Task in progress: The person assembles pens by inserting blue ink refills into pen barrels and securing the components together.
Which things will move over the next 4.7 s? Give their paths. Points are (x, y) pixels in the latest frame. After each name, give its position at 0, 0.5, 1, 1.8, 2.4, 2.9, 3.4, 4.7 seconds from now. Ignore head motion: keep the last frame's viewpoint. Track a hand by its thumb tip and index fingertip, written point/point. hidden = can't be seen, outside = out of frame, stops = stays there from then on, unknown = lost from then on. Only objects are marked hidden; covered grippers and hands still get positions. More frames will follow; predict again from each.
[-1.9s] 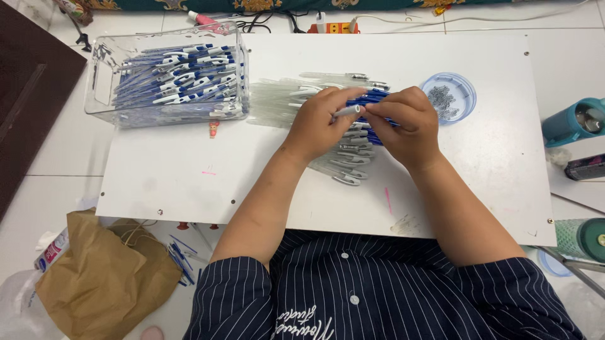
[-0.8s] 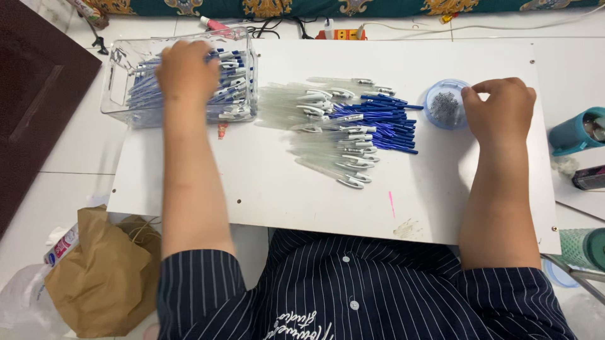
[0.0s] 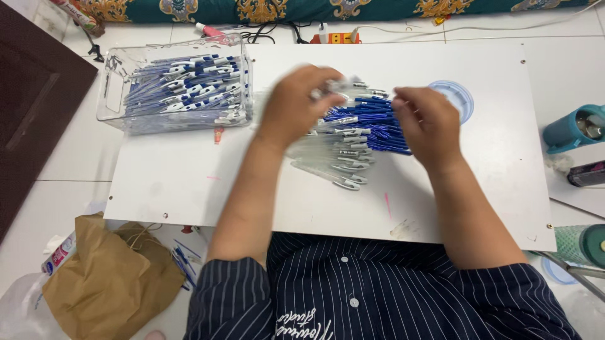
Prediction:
clear pen with white clip: (317, 93) (350, 120) (352, 115) (335, 103) (335, 104) (314, 97) (330, 98) (344, 100)
blue ink refill: hidden hidden hidden (390, 98) (385, 100) (412, 86) (384, 97) hidden
left hand: (344, 101)/(342, 79) (368, 131)/(375, 98) (366, 122)/(354, 121) (341, 104)/(335, 100) (347, 110)/(341, 103) (330, 96)/(321, 90) (331, 101)/(336, 93) (353, 100)/(365, 109)
right hand: (397, 102)/(395, 93) (384, 107)/(381, 109) (394, 97)/(396, 104) (421, 83)/(417, 95) (387, 94)/(383, 100) (437, 87)/(430, 92) (392, 96)/(388, 104) (371, 108)/(363, 123)

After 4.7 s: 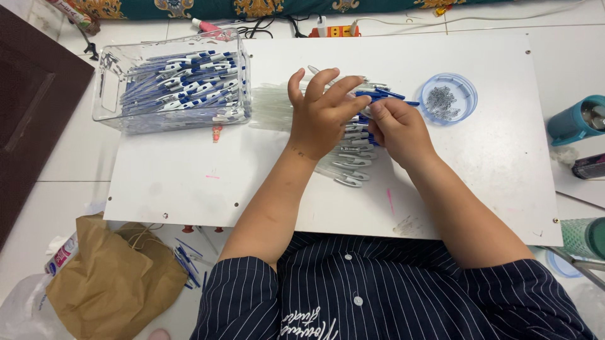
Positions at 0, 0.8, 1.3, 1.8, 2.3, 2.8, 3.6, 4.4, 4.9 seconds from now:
clear pen with white clip: (344, 94) (325, 114) hidden hidden hidden hidden hidden hidden hidden
clear pen barrel with printed white clip: hidden hidden (278, 57) (278, 56) (278, 56) (278, 56) (304, 73) (297, 74) (297, 74)
clear pen with white clip: hidden hidden hidden hidden (199, 15) (402, 82) (398, 81) (355, 102) (323, 87)
left hand: (353, 95)/(365, 103) (334, 128)/(344, 123) (271, 75)/(277, 61) (208, 90)/(210, 86) (197, 33)/(192, 27) (374, 92)/(375, 69) (332, 71)/(330, 39) (349, 103)/(358, 97) (318, 92)/(328, 85)
right hand: (372, 102)/(364, 118) (451, 83)/(447, 85) (460, 77)/(459, 78) (450, 87)/(449, 84) (460, 76)/(456, 76) (431, 81)/(420, 82) (432, 78)/(418, 77) (400, 96)/(397, 101) (441, 75)/(432, 85)

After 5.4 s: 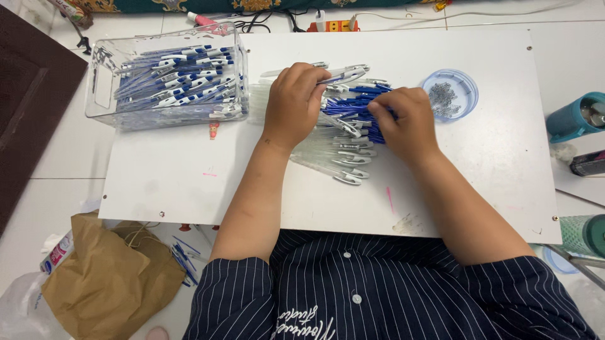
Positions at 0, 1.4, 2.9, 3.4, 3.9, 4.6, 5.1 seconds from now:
clear pen with white clip: (323, 80) (315, 83) (318, 111) hidden hidden hidden hidden
left hand: (321, 86)/(328, 75) (311, 82)/(325, 75) (319, 110)/(330, 108) (253, 54)/(257, 55) (201, 74)/(203, 74) (361, 109)/(369, 97) (358, 110)/(363, 103)
right hand: (370, 104)/(373, 108) (406, 89)/(403, 93) (455, 80)/(454, 82) (465, 69)/(461, 74) (463, 72)/(461, 75) (401, 92)/(396, 89) (394, 96)/(388, 101)

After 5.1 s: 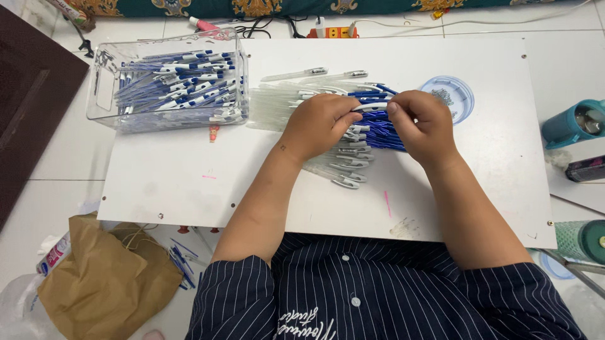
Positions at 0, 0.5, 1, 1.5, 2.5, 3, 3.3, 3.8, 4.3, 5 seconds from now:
clear pen with white clip: (350, 110) (333, 101) (329, 94) (342, 100) (320, 96) (321, 99) (347, 118) (323, 111) (324, 115) (321, 125)
left hand: (358, 114)/(363, 107) (345, 106)/(347, 99) (336, 98)/(340, 91) (345, 103)/(359, 105) (329, 95)/(338, 82) (335, 93)/(338, 93) (363, 112)/(361, 115) (337, 109)/(339, 98) (334, 123)/(337, 107) (282, 70)/(279, 52)
right hand: (394, 101)/(388, 105) (434, 82)/(422, 100) (398, 96)/(398, 91) (381, 99)/(367, 113) (403, 94)/(399, 93) (389, 107)/(387, 97) (372, 115)/(366, 105) (444, 79)/(442, 73) (450, 92)/(448, 84) (461, 80)/(457, 77)

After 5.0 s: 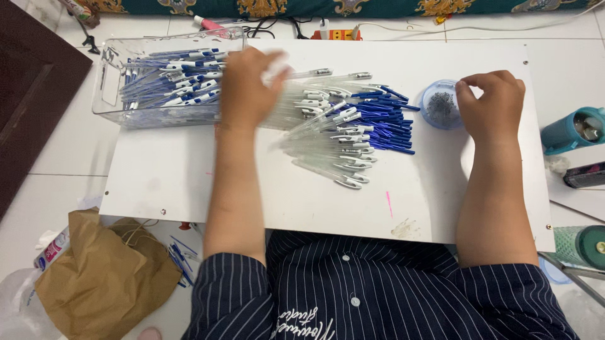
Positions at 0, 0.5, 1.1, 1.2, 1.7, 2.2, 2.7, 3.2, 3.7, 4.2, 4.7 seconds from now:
clear pen with white clip: hidden hidden (303, 70) (336, 86) (353, 115) (360, 107) (333, 93) (325, 87) (322, 91) (324, 90) (312, 76)
blue ink refill: hidden hidden hidden hidden hidden hidden (395, 82) (414, 78) (425, 73) (397, 83) (379, 91)
left hand: (287, 69)/(285, 52) (175, 77)/(180, 72) (313, 75)/(323, 59) (340, 92)/(355, 71) (365, 120)/(377, 91) (358, 115)/(369, 106) (334, 97)/(338, 91) (324, 94)/(328, 88) (322, 94)/(326, 95) (349, 89)/(347, 77) (325, 72)/(325, 83)
right hand: (462, 83)/(459, 81) (452, 87)/(452, 83) (409, 93)/(404, 91) (396, 101)/(392, 95) (395, 104)/(392, 102) (404, 96)/(397, 106) (439, 78)/(428, 94) (466, 68)/(451, 84) (478, 63)/(460, 83) (441, 73)/(431, 91) (412, 88)/(406, 98)

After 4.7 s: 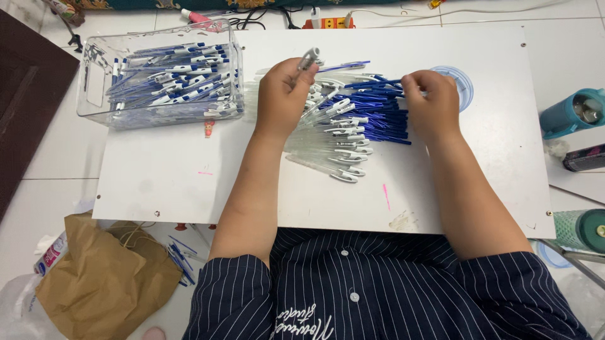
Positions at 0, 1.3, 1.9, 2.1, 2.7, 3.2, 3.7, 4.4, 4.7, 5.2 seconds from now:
clear pen with white clip: (301, 70) (332, 90) (351, 99) (358, 103) (318, 131) hidden hidden hidden hidden hidden
clear pen with white clip and blue refill: hidden hidden hidden hidden hidden hidden hidden (221, 20) (360, 77) (358, 101)
left hand: (314, 66)/(316, 77) (334, 93)/(350, 80) (368, 100)/(379, 80) (371, 111)/(376, 80) (320, 136)/(327, 128) (307, 116)/(301, 99) (196, 85)/(205, 89) (216, 37)/(224, 29) (347, 89)/(356, 72) (351, 106)/(362, 97)
right hand: (407, 78)/(401, 89) (375, 96)/(373, 84) (357, 115)/(359, 109) (371, 106)/(372, 103) (445, 88)/(442, 84) (452, 76)/(451, 74) (453, 83)/(452, 80) (448, 65)/(442, 63) (410, 85)/(407, 75) (406, 86)/(400, 91)

